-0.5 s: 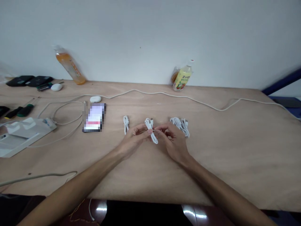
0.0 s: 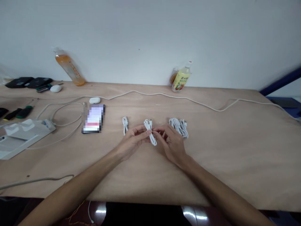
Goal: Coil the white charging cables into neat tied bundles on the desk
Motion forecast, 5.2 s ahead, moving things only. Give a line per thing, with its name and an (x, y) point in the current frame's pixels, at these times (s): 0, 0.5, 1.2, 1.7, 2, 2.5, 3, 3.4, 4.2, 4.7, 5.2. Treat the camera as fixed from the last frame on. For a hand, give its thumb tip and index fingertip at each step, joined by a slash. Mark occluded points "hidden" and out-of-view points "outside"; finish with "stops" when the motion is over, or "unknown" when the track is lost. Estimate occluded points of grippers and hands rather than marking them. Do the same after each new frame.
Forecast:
left hand: (155, 131)/(156, 130) (155, 131)/(156, 132) (156, 134)/(156, 134) (154, 133)/(155, 134) (155, 134)/(154, 136) (155, 130)/(156, 132) stops
right hand: (155, 131)/(152, 132) (156, 134)/(152, 133) (159, 139)/(150, 139) (161, 140)/(150, 138) (160, 142)/(149, 139) (156, 131)/(153, 134) (155, 134)/(150, 135) (155, 135)/(152, 137) (155, 135)/(152, 137) (154, 134)/(152, 138) (154, 132)/(153, 137)

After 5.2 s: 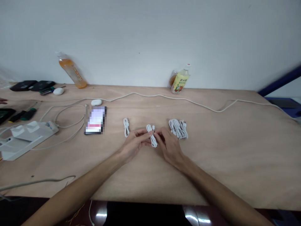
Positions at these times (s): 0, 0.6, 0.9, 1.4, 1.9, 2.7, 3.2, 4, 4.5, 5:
left hand: (156, 133)/(156, 135) (156, 136)/(155, 130) (151, 137)/(158, 134) (149, 137)/(158, 134) (160, 138)/(160, 136) (147, 139)/(155, 133) (148, 136)/(156, 131) (155, 134)/(149, 129) (155, 133)/(154, 128) (161, 138)/(158, 135)
right hand: (155, 133)/(154, 139) (155, 133)/(155, 137) (153, 132)/(155, 138) (156, 129)/(158, 136) (158, 134)/(155, 139) (153, 132)/(155, 139) (155, 130)/(156, 136) (154, 130)/(156, 138) (156, 130)/(157, 123) (155, 130)/(158, 133)

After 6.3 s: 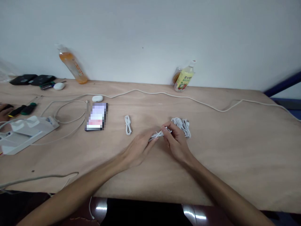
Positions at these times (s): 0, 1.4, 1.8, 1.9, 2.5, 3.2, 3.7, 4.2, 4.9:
left hand: (158, 137)/(164, 133) (160, 136)/(165, 126) (160, 135)/(165, 127) (160, 134)/(165, 129) (160, 138)/(162, 130) (160, 139)/(162, 131) (159, 136)/(159, 129) (159, 135)/(161, 138) (161, 135)/(156, 138)
right hand: (160, 126)/(161, 132) (169, 123)/(168, 130) (171, 123)/(167, 129) (170, 123)/(167, 129) (168, 123)/(166, 130) (169, 122)/(164, 132) (168, 123)/(163, 124) (160, 130)/(158, 124) (160, 128)/(158, 127)

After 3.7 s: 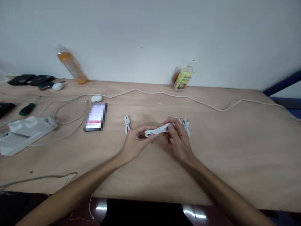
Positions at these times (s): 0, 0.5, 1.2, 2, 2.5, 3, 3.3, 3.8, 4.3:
coiled white charging cable: (158, 131) (156, 133) (156, 132) (156, 133) (156, 134) (157, 134) (156, 134) (152, 131) (153, 139)
left hand: (159, 136)/(158, 129) (159, 136)/(160, 138) (160, 135)/(156, 138) (159, 136)/(161, 132) (158, 137)/(163, 130) (159, 139)/(163, 130) (159, 137)/(162, 130) (156, 132)/(157, 130) (156, 135)/(158, 133)
right hand: (168, 123)/(162, 125) (159, 130)/(157, 125) (159, 128)/(157, 127) (160, 130)/(159, 130) (159, 126)/(157, 129) (160, 127)/(158, 128) (160, 127)/(158, 129) (160, 129)/(158, 129) (158, 132)/(155, 134)

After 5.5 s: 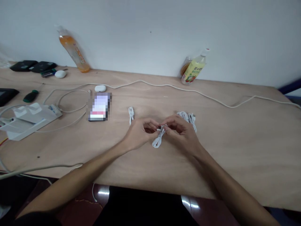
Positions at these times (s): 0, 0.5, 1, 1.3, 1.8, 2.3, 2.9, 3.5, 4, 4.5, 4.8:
coiled white charging cable: (159, 136) (162, 134) (162, 134) (162, 131) (162, 129) (163, 131) (162, 129) (162, 130) (162, 130) (163, 133) (161, 133)
left hand: (164, 133)/(161, 129) (164, 131)/(162, 126) (164, 130)/(161, 125) (165, 128)/(160, 125) (164, 129)/(160, 127) (165, 130)/(161, 126) (164, 128)/(160, 125) (165, 128)/(160, 126) (165, 130)/(162, 127) (165, 127)/(160, 123) (164, 127)/(158, 123)
right hand: (162, 126)/(161, 126) (166, 126)/(166, 125) (165, 125)/(167, 123) (164, 124)/(165, 121) (164, 124)/(165, 122) (164, 123)/(165, 122) (166, 124)/(165, 126) (164, 126)/(164, 129) (165, 126)/(166, 130) (164, 123)/(164, 121) (166, 120)/(162, 122)

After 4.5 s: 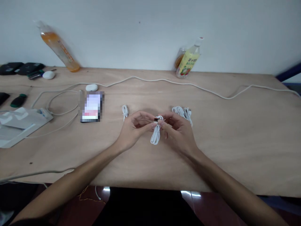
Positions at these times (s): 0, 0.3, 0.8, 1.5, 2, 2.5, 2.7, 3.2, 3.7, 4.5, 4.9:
coiled white charging cable: (157, 131) (156, 131) (154, 124) (152, 122) (151, 119) (152, 121) (152, 121) (153, 123) (152, 122) (154, 121) (155, 122)
left hand: (159, 125)/(154, 120) (158, 124)/(152, 120) (161, 126)/(161, 129) (156, 125)/(156, 118) (155, 123)/(157, 115) (157, 125)/(157, 117) (157, 125)/(155, 116) (158, 127)/(156, 119) stops
right hand: (157, 120)/(158, 118) (159, 117)/(156, 119) (162, 115)/(161, 115) (155, 124)/(158, 116) (159, 121)/(162, 115) (156, 123)/(160, 114) (156, 121)/(158, 117) (156, 121)/(156, 118) (157, 121)/(157, 119) (156, 123)/(157, 118) (156, 126)/(159, 118)

